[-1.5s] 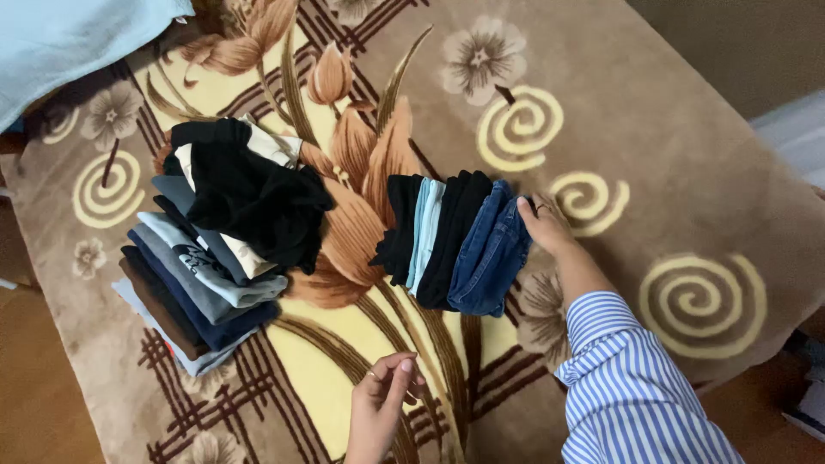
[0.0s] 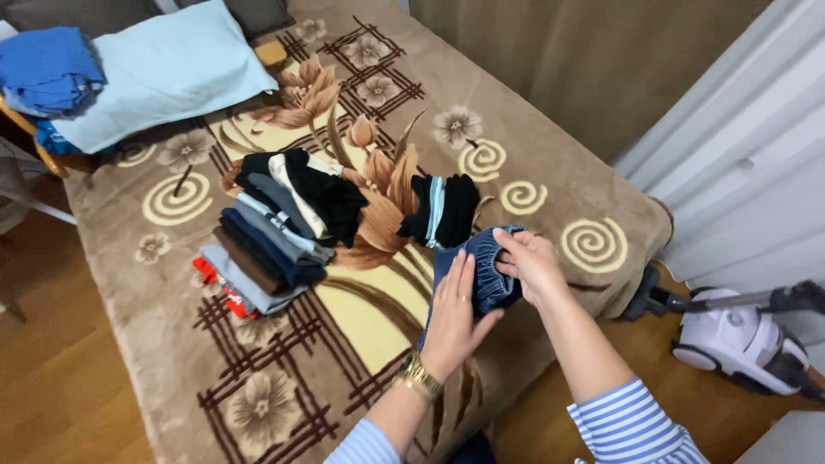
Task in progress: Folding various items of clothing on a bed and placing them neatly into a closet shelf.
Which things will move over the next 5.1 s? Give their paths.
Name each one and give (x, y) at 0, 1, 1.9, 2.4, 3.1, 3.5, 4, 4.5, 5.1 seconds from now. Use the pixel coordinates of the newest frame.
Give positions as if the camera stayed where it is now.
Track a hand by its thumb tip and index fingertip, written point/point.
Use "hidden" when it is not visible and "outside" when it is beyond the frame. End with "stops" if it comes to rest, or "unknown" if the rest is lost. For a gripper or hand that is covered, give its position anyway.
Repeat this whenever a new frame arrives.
small blue denim jeans: (482, 275) (399, 321) (433, 286) (429, 299) (438, 332) (460, 342) (494, 360) (503, 371) (520, 388)
left hand: (500, 312)/(470, 254) (346, 315)/(353, 308) (299, 252)/(288, 215) (298, 238)/(295, 208) (328, 287)/(325, 254) (327, 291)/(322, 251) (364, 338)/(356, 316) (400, 372)/(418, 334) (402, 382)/(410, 357)
right hand: (491, 230)/(495, 241) (476, 327)/(499, 310) (457, 317)/(475, 276) (467, 332)/(494, 296) (495, 367)/(519, 344) (572, 388)/(598, 358) (629, 418)/(659, 370) outside/(627, 449) (662, 454)/(647, 399)

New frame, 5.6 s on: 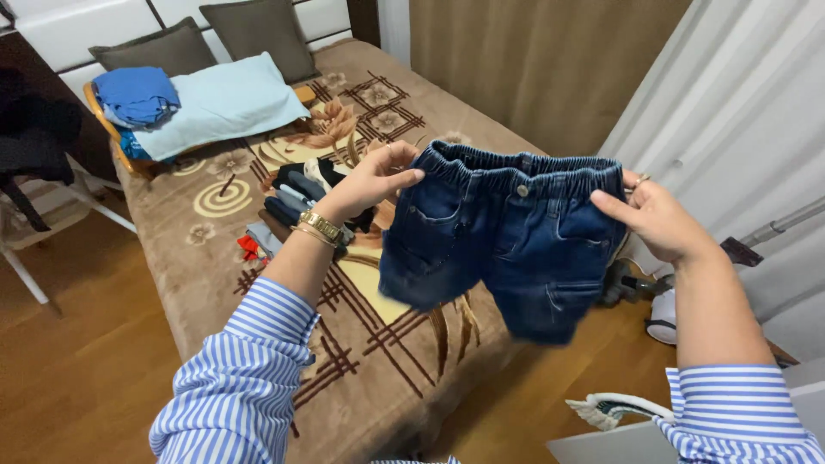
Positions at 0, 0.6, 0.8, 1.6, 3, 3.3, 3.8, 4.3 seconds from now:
small blue denim jeans: (500, 235) (476, 206) (457, 209) (430, 182) (408, 270) (414, 281) (413, 296) (416, 306)
left hand: (421, 173)/(420, 166) (451, 169)/(443, 160) (461, 162)/(449, 143) (449, 109)/(422, 109) (340, 237)/(335, 246) (340, 284)/(341, 284) (372, 298)/(375, 293) (344, 298)/(335, 309)
right hand: (595, 194)/(584, 186) (506, 152)/(521, 156) (476, 151)/(487, 151) (431, 182)/(484, 151) (491, 294)/(482, 285) (486, 304)/(478, 297) (452, 298)/(454, 294) (474, 291)/(480, 295)

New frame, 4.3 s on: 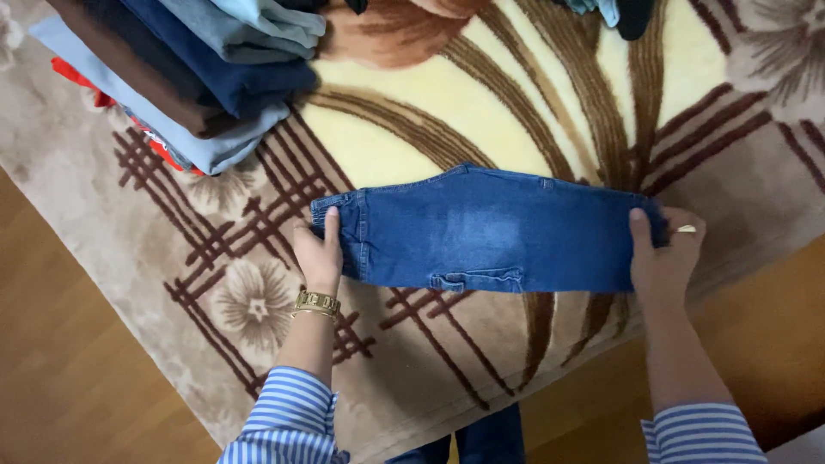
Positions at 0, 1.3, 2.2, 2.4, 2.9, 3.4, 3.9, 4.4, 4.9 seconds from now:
small blue denim jeans: (487, 232) (485, 228) (486, 221) (486, 221) (486, 221) (486, 221) (489, 223) (481, 224) (557, 247)
left hand: (331, 210)/(319, 226) (366, 208)/(366, 193) (463, 214)/(464, 178) (464, 215)/(465, 180) (442, 221)/(447, 192) (366, 227)/(328, 204) (344, 248)/(348, 247) (360, 254)/(341, 256) (621, 357)/(577, 319)
right hand: (640, 215)/(653, 220) (578, 208)/(581, 194) (491, 222)/(504, 177) (537, 225)/(557, 183) (556, 223)/(591, 181) (562, 221)/(593, 179) (589, 225)/(602, 190) (519, 235)/(489, 211) (611, 302)/(620, 225)

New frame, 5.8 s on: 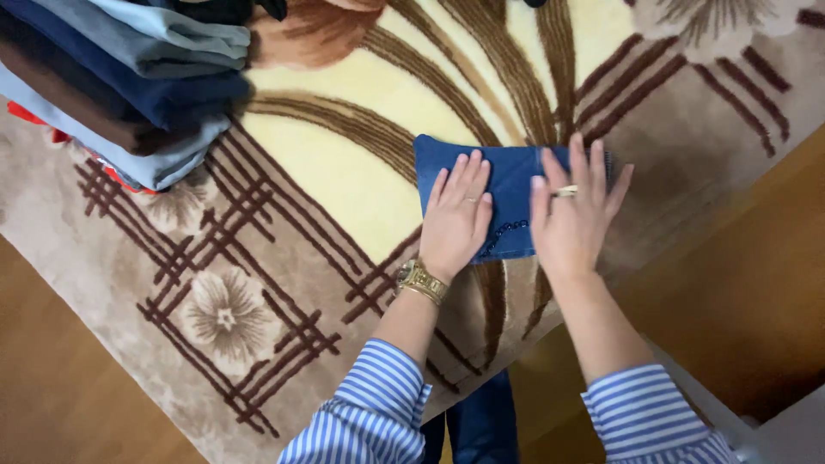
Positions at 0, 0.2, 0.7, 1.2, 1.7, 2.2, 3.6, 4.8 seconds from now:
small blue denim jeans: (509, 200) (507, 200) (506, 203) (507, 205) (506, 205) (508, 201) (636, 283) outside
left hand: (489, 194)/(490, 159) (500, 210)/(498, 169) (498, 203)/(491, 163) (480, 203)/(485, 170) (441, 236)/(412, 215) (439, 204)/(432, 225) (413, 299)/(441, 226) unknown
right hand: (538, 176)/(545, 152) (496, 179)/(510, 142) (504, 189)/(519, 143) (510, 194)/(521, 148) (595, 216)/(636, 183) (569, 186)/(580, 193) outside unknown

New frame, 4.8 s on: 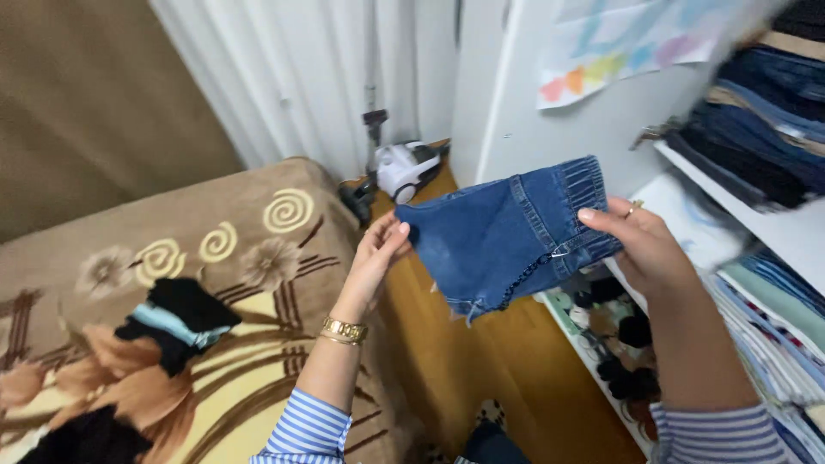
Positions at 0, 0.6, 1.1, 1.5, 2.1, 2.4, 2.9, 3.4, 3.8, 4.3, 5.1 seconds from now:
small blue denim jeans: (503, 238) (700, 231) (804, 176) outside outside outside outside outside outside outside outside
left hand: (404, 226)/(404, 212) (731, 205)/(727, 143) outside outside outside outside outside outside outside outside outside
right hand: (584, 214)/(594, 199) (777, 203)/(752, 180) outside outside outside outside outside outside outside outside outside

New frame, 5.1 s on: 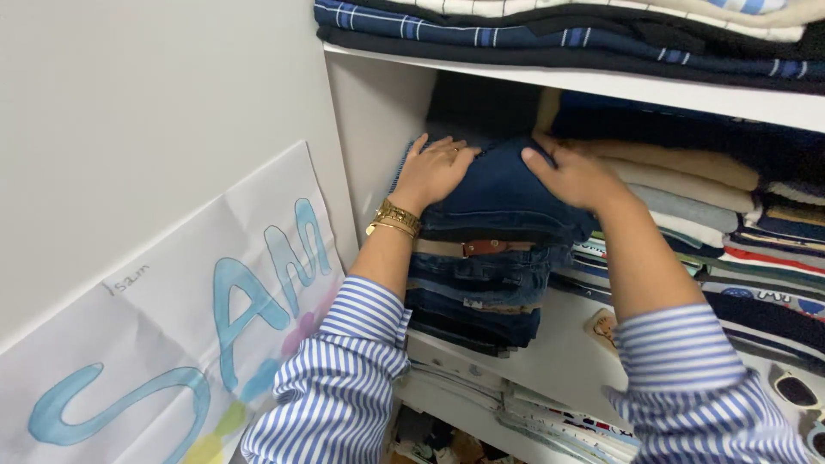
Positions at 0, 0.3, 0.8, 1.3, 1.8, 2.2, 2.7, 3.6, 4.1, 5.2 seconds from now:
left hand: (471, 156)/(480, 156) (465, 152)/(478, 154) (479, 255)/(477, 218) (493, 240)/(480, 202) (484, 247)/(475, 212) (463, 272)/(467, 258) (452, 348)/(460, 341) outside outside unknown
right hand: (522, 149)/(537, 144) (523, 149)/(533, 137) (580, 126)/(573, 118) (611, 176)/(571, 170) (632, 218)/(607, 204) (598, 271)/(588, 262) (573, 305)/(558, 305) outside/(468, 419) outside unknown

